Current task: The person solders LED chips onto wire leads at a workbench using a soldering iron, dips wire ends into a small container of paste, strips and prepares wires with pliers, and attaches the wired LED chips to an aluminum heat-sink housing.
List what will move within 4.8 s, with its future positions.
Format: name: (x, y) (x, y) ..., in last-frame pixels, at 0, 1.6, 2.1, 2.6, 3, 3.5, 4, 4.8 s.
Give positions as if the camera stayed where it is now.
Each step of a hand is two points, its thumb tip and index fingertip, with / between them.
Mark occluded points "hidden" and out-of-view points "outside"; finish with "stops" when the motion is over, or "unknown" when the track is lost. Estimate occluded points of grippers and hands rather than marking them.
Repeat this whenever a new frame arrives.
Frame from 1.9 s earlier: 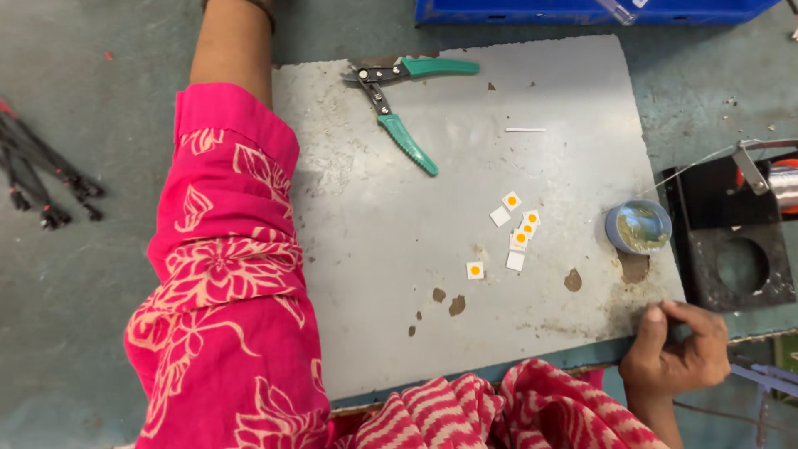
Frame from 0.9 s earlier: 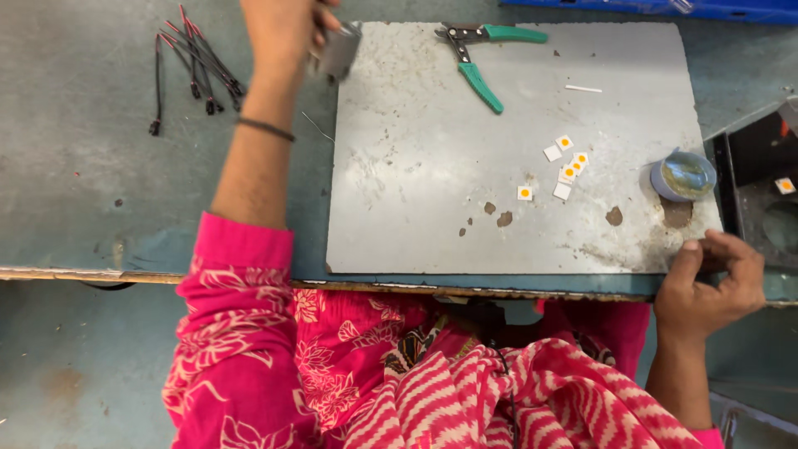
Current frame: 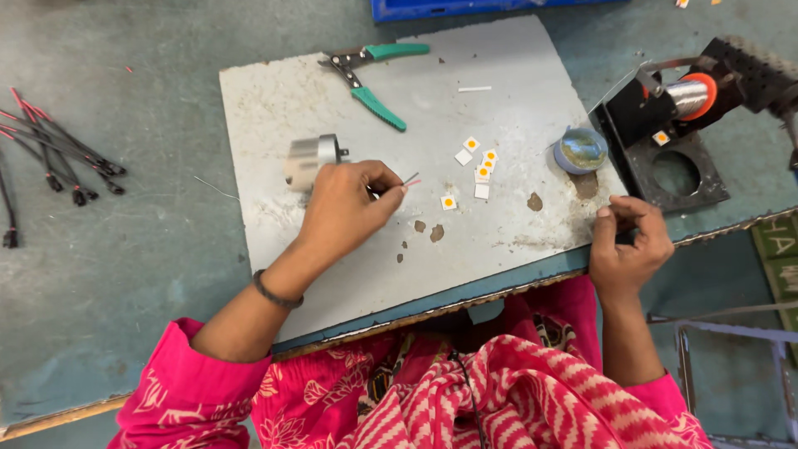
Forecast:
green-handled wire stripper pliers: (362, 71) hidden hidden (405, 133) (413, 151) (408, 164) (408, 163) (410, 156)
aluminum heat-sink housing with wire lead: (312, 162) (342, 141) (333, 141) (324, 141) (316, 141) (307, 146) (311, 141) (308, 138)
left hand: (397, 189)/(395, 185) (427, 160)/(423, 156) unknown

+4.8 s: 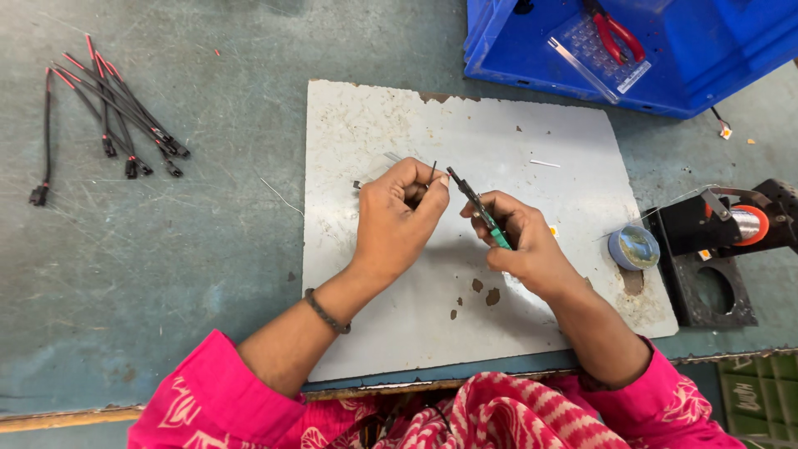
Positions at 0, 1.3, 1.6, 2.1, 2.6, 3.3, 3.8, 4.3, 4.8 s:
green-handled wire stripper pliers: (484, 216) (485, 223) (486, 222) (477, 238) (477, 240) (474, 238) (472, 230) (526, 178) (529, 184)
aluminum heat-sink housing with wire lead: (382, 170) (384, 186) (366, 188) (374, 185) (376, 184) (373, 183) (369, 183) (395, 189) (386, 202)
left hand: (442, 181)/(439, 192) (432, 201)/(432, 200) (426, 199)/(427, 200) (433, 209)/(436, 213) (436, 211)/(434, 220) (432, 210)/(434, 218) (424, 201)/(424, 210) (427, 220)/(424, 229) (447, 242)/(442, 247)
right hand: (491, 259)/(466, 223) (500, 267)/(457, 216) (506, 276)/(451, 222) (502, 283)/(445, 235) (495, 287)/(450, 246) (487, 279)/(454, 249) (482, 270)/(459, 238) (520, 228)/(503, 173) (520, 233)/(501, 171)

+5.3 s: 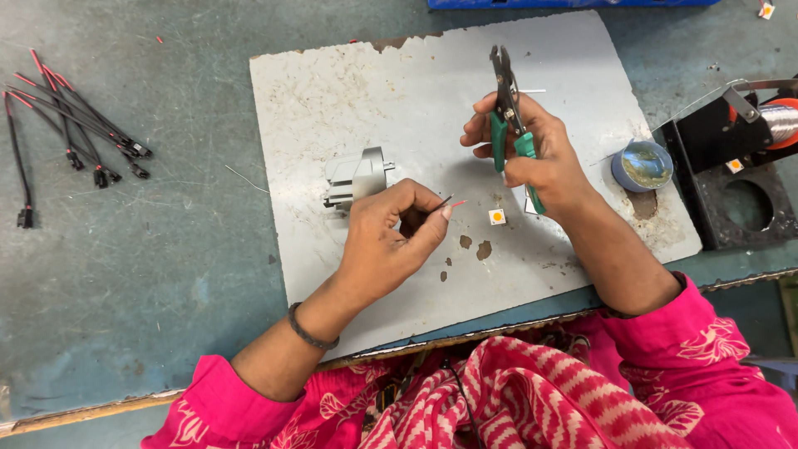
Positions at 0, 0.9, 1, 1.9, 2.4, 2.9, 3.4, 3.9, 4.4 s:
green-handled wire stripper pliers: (510, 116) (396, 100) stops
small blue paste container: (642, 166) (642, 166) (642, 166) (642, 166) (643, 179) (536, 221) (499, 231) (491, 240) (487, 240)
left hand: (446, 211)/(437, 216) (448, 225)/(447, 222) (456, 231)/(455, 227) (462, 262)/(462, 249) (445, 244)/(451, 233) (459, 244)/(462, 237) (460, 239)/(445, 237) stops
right hand: (514, 176)/(481, 111) (387, 118)/(383, 49) (466, 146)/(463, 126) (490, 252)/(490, 244) (639, 202)/(690, 175) (522, 245)/(601, 183) (491, 265)/(578, 204) (487, 273)/(570, 219) (482, 276)/(562, 222)

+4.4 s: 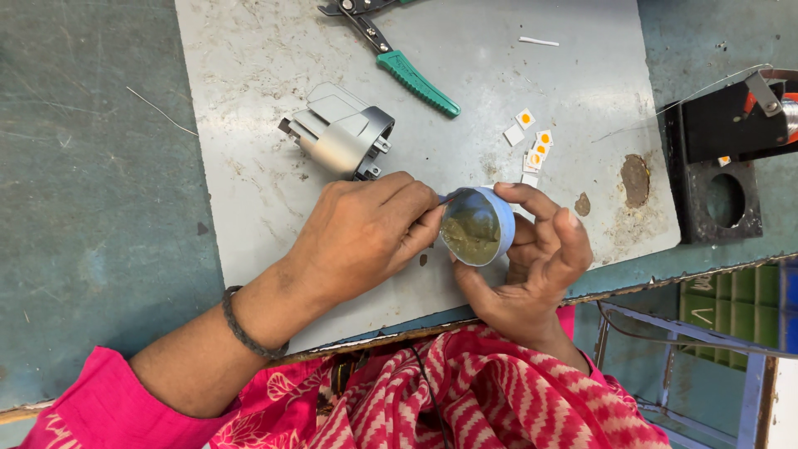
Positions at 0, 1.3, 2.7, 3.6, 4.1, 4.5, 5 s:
small blue paste container: (476, 226) (496, 220) (497, 218) (500, 216) (494, 220) stops
right hand: (455, 254)/(563, 213) (470, 248)/(604, 204) (473, 245)/(605, 199) (472, 241)/(599, 199) (469, 246)/(594, 197) stops

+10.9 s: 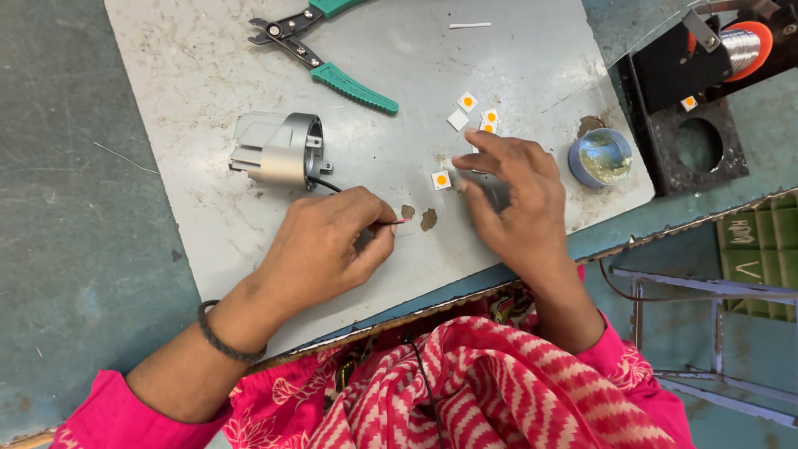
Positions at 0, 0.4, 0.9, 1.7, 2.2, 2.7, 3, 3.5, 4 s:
white and yellow LED chip: (440, 180) (440, 183) (426, 202) stops
blue-handled soldering iron: hidden hidden hidden hidden hidden hidden (744, 250) (660, 233) (655, 232)
left hand: (391, 230)/(388, 224) (389, 227)/(382, 220) (392, 217)/(387, 211) (395, 209)/(393, 203) (393, 208)/(385, 206) (395, 209)/(388, 204) (389, 213)/(383, 207) (385, 212)/(386, 206) (394, 215)/(391, 207)
right hand: (472, 185)/(477, 136) (451, 189)/(462, 133) (438, 212)/(444, 152) (742, 224)/(732, 217) (765, 178)/(741, 176) outside (776, 262)/(735, 251) (696, 226)/(670, 223) (690, 226)/(663, 219)

